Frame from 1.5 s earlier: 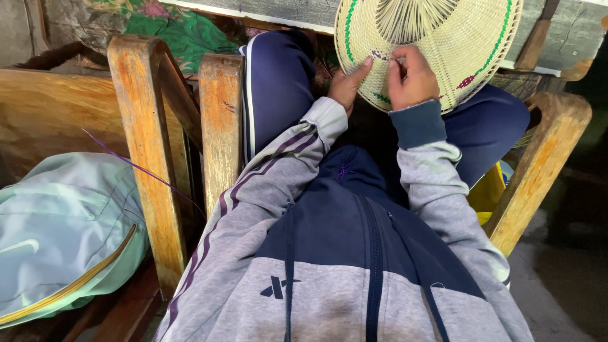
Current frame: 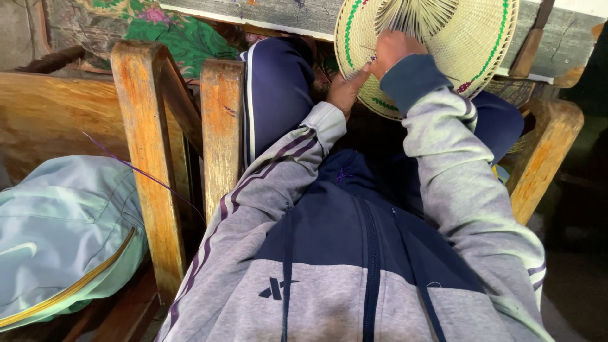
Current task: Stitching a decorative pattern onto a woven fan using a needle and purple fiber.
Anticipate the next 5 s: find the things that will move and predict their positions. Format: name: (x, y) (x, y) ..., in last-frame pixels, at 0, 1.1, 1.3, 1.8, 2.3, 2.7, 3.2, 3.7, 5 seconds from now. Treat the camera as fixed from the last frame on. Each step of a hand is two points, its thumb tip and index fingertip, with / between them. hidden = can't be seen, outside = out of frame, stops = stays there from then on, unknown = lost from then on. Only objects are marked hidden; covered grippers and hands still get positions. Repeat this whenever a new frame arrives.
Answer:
long thin needle: (369, 50) hidden hidden hidden hidden hidden hidden hidden (377, 78)
left hand: (368, 67)/(369, 55) (379, 71)/(374, 65) (375, 72)/(376, 60) (373, 74)/(372, 61) (373, 75)/(371, 64) (373, 75)/(372, 67) (374, 61)/(364, 63) (350, 59)/(354, 54) (375, 61)/(368, 65)
right hand: (366, 67)/(390, 52) (402, 104)/(405, 102) (398, 70)/(392, 62) (386, 71)/(380, 58) (378, 69)/(383, 68) (380, 68)/(385, 65) (386, 123)/(389, 115) (406, 71)/(407, 68) (379, 87)/(381, 81)

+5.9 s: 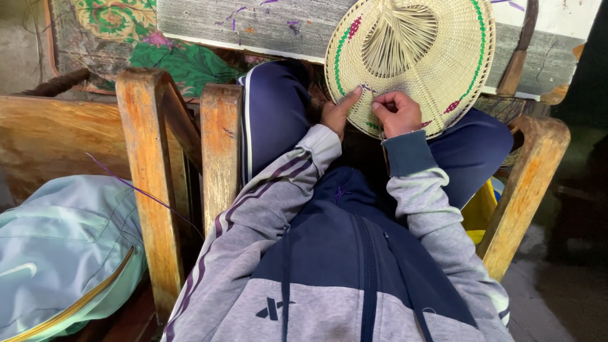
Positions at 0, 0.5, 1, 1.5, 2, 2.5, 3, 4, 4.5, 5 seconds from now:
long thin needle: (376, 112) (380, 124) (382, 142) (372, 103) (372, 96) (377, 91) (378, 90) hidden hidden hidden
right hand: (375, 103)/(377, 98) (372, 108)/(373, 103) (372, 107)/(374, 103) (372, 105)/(374, 102) (373, 99)/(375, 97) (377, 97)/(377, 96) (381, 99)/(376, 86) (374, 90)/(369, 84) (373, 101)/(366, 90) (381, 96)/(378, 87)

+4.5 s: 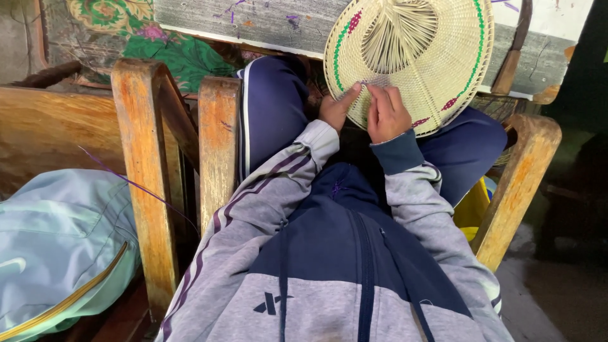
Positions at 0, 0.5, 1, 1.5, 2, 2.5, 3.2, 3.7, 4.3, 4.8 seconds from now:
round woven fan with green trim: (409, 56) (409, 57) (409, 60) (407, 57) (405, 57) (405, 56) (403, 58) (394, 64) stops
long thin needle: hidden hidden hidden hidden hidden (433, 156) (433, 173) (391, 150) hidden hidden
short purple fiber piece: (364, 84) (369, 84) (337, 99) (354, 154) hidden hidden hidden hidden hidden hidden
left hand: (364, 83)/(359, 87) (363, 83)/(359, 87) (364, 84)/(359, 87) (354, 78)/(357, 79) (341, 71)/(350, 73) (342, 74)/(342, 76) (369, 87)/(354, 83) (344, 72)/(337, 80) (355, 79)/(343, 82) (363, 86)/(348, 82)
right hand: (374, 97)/(367, 86) (381, 93)/(378, 84) (342, 101)/(341, 91) (364, 161)/(357, 153) (370, 162)/(368, 137) (369, 127)/(367, 88) (381, 141)/(383, 130) (394, 154)/(394, 149) (396, 152)/(392, 153) (396, 152)/(393, 156)

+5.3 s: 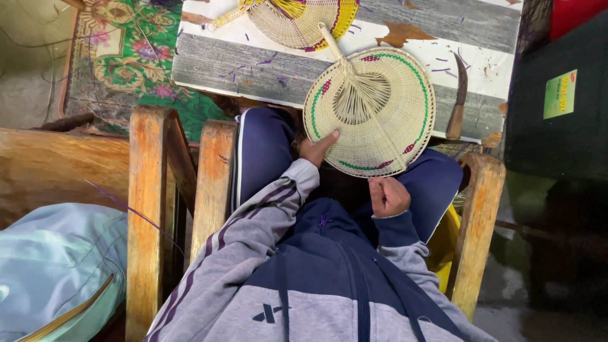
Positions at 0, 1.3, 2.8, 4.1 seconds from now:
left hand: (344, 128)/(332, 128) (318, 120)/(315, 126) (329, 121)/(320, 127) (336, 121)/(323, 125)

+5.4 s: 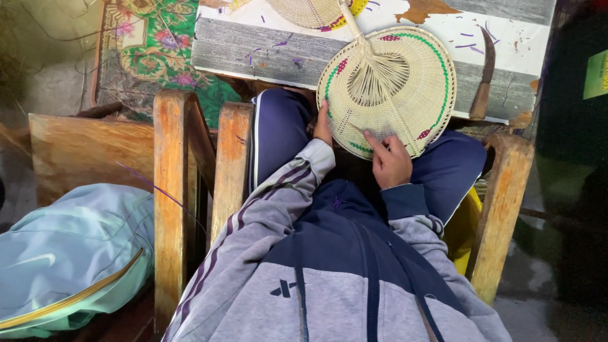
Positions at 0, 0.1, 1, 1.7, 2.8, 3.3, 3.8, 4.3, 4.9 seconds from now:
left hand: (328, 91)/(334, 95) (327, 92)/(333, 95) (344, 104)/(341, 109) stops

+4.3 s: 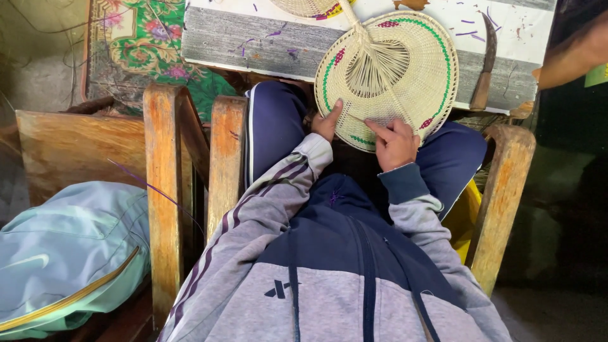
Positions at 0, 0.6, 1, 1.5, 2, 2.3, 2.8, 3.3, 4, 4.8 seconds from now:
long thin needle: (360, 119) (359, 119) (359, 118) (359, 118) (359, 116) (355, 118) (353, 114) (354, 110) (355, 110) (345, 108)
left hand: (344, 95)/(340, 100) (344, 95)/(341, 101) (344, 96)/(340, 101) (345, 95)/(341, 99) (345, 96)/(340, 100) (343, 96)/(339, 100) (328, 90)/(331, 101) (334, 90)/(336, 99) (341, 97)/(340, 102) (330, 92)/(330, 106)
right hand: (379, 133)/(367, 123) (381, 130)/(366, 120) (383, 131)/(365, 118) (381, 134)/(361, 118) (382, 132)/(363, 116) (375, 136)/(358, 121) (368, 128)/(356, 113) (360, 116)/(357, 111) (357, 112)/(361, 111) (351, 110)/(355, 109)

